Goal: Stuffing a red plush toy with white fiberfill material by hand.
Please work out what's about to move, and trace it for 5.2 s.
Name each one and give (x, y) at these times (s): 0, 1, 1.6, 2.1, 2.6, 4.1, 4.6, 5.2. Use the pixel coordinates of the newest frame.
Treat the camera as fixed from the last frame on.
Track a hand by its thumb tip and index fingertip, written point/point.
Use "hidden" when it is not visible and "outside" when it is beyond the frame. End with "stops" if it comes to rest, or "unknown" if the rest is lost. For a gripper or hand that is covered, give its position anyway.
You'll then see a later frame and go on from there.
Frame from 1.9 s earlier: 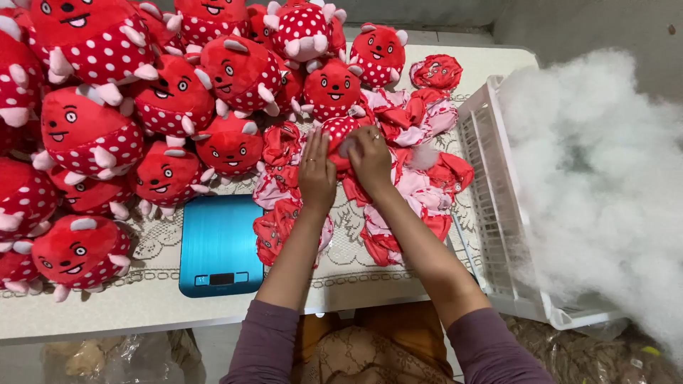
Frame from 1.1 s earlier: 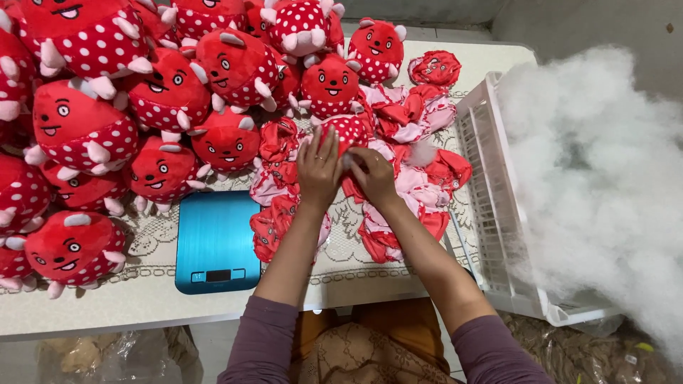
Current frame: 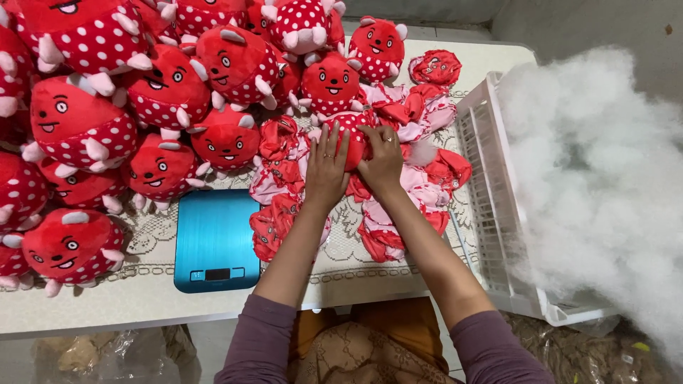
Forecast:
small ball of white fiberfill: (423, 151) (423, 151) (423, 151) (423, 151) (423, 151) (366, 150) (344, 153) hidden
left hand: (344, 165)/(350, 131) (339, 157)/(347, 137) (333, 154)/(340, 132) (336, 155)/(343, 135) (336, 154)/(343, 134) (345, 155)/(343, 135) (337, 152)/(335, 133) (341, 172)/(347, 132)
right hand: (358, 147)/(360, 128) (346, 137)/(334, 112) (348, 138)/(334, 113) (347, 136)/(337, 109) (346, 140)/(342, 129) (362, 152)/(364, 143) (343, 148)/(338, 127) (348, 149)/(361, 120)

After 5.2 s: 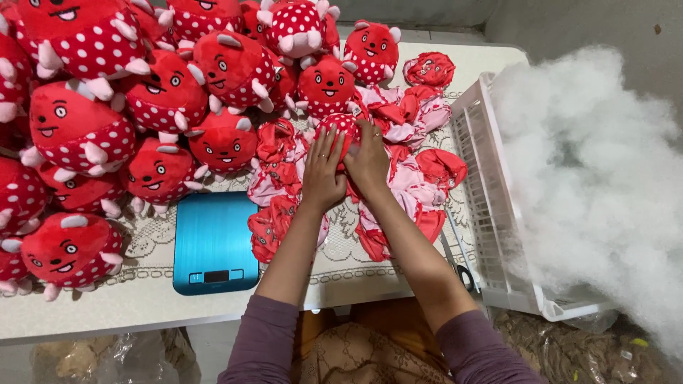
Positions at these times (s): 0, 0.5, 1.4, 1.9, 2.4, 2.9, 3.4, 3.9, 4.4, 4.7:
left hand: (338, 173)/(344, 132) (333, 156)/(337, 132) (325, 159)/(332, 130) (329, 160)/(336, 141) (328, 155)/(336, 131) (329, 157)/(335, 139) (326, 153)/(328, 128) (335, 157)/(347, 144) (332, 156)/(341, 139) (354, 158)/(358, 124)
right hand: (345, 149)/(357, 120) (344, 144)/(343, 132) (347, 151)/(339, 118) (331, 129)/(326, 126) (346, 146)/(336, 131) (339, 130)/(333, 125) (337, 163)/(350, 127) (350, 156)/(350, 150) (353, 156)/(346, 151) (371, 149)/(361, 139)

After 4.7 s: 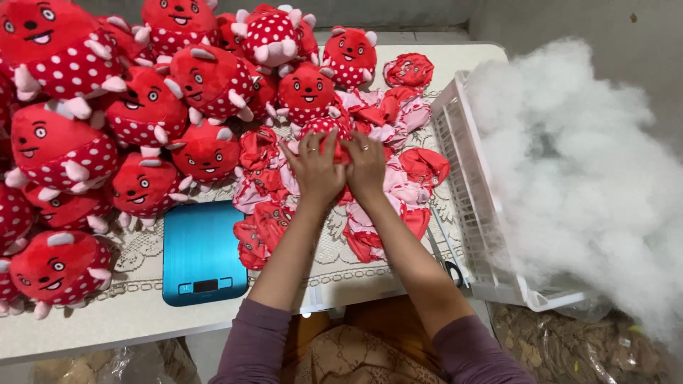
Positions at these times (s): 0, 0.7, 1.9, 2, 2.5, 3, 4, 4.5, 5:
large clump of white fiberfill: hidden hidden hidden hidden (534, 169) (504, 174) (426, 164) stops
left hand: (335, 162)/(336, 129) (473, 190)/(489, 141) (487, 170)/(518, 150) (490, 171)/(514, 156) (511, 184)/(541, 142) (481, 152)/(482, 154) (373, 170)/(382, 137) (361, 173)/(366, 141) (354, 157)/(353, 141)
right hand: (352, 152)/(341, 144) (479, 157)/(507, 132) (521, 178)/(530, 157) (540, 179)/(581, 151) (513, 178)/(510, 172) (552, 163)/(641, 164) (397, 160)/(395, 132) (396, 154)/(386, 127) (366, 168)/(364, 130)

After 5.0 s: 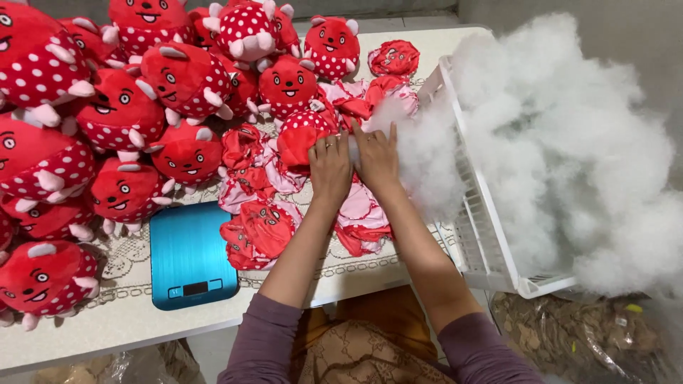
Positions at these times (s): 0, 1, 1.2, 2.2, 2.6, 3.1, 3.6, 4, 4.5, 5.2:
large clump of white fiberfill: (420, 155) (423, 151) (432, 150) (414, 150) (422, 148) (408, 147) stops
small tuft of white fiberfill: hidden (343, 148) (332, 162) (317, 162) (311, 162) hidden hidden hidden hidden hidden
left hand: (346, 149)/(344, 133) (334, 145)/(329, 149) (329, 153)/(323, 152) (317, 153)/(312, 143) (311, 162)/(301, 155) (305, 158)/(302, 142) (305, 155)/(284, 129) (308, 164)/(290, 132) (311, 157)/(298, 138) (288, 155)/(291, 140)
right hand: (359, 160)/(355, 120) (361, 129)/(356, 124) (375, 138)/(365, 117) (320, 154)/(304, 141) (362, 141)/(353, 124) (305, 166)/(295, 155) (309, 155)/(307, 150) (331, 146)/(330, 130) (310, 156)/(322, 127) (327, 149)/(328, 134)

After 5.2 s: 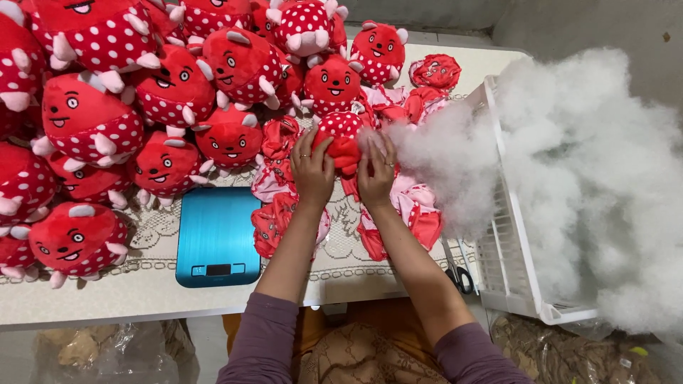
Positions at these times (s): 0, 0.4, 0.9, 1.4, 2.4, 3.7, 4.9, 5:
thin wisp of white fiberfill: (367, 140) (362, 144) (338, 157) hidden hidden hidden hidden hidden
left hand: (325, 153)/(331, 139) (333, 155)/(334, 141) (332, 152)/(331, 146) (335, 155)/(338, 141) (334, 161)/(342, 129) (339, 163)/(342, 131) (343, 157)/(347, 145) (342, 156)/(345, 144)
right hand: (364, 152)/(368, 138) (348, 155)/(357, 141) (338, 164)/(334, 155) (342, 162)/(338, 158) (348, 159)/(346, 145) (353, 159)/(349, 149) (342, 128)/(334, 122) (338, 126)/(334, 122)

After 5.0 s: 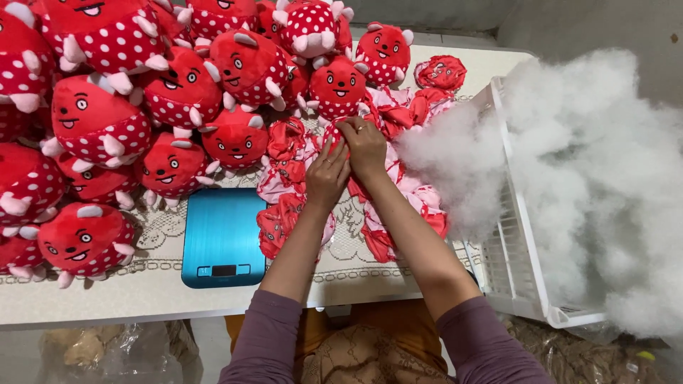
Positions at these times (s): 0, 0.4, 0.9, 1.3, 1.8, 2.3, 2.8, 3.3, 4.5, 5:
left hand: (347, 158)/(350, 147) (344, 160)/(338, 129) (345, 160)/(344, 138) (347, 163)/(347, 144) (343, 162)/(341, 131) (336, 154)/(331, 129) (345, 158)/(339, 134) (343, 160)/(339, 150) (342, 160)/(353, 135) (340, 159)/(350, 138)
right hand: (343, 128)/(339, 124) (353, 155)/(358, 144) (349, 138)/(344, 128) (346, 137)/(336, 119) (354, 162)/(362, 129) (358, 155)/(358, 129) (366, 157)/(355, 138) (354, 158)/(355, 149) (357, 151)/(358, 122) (358, 143)/(357, 137)

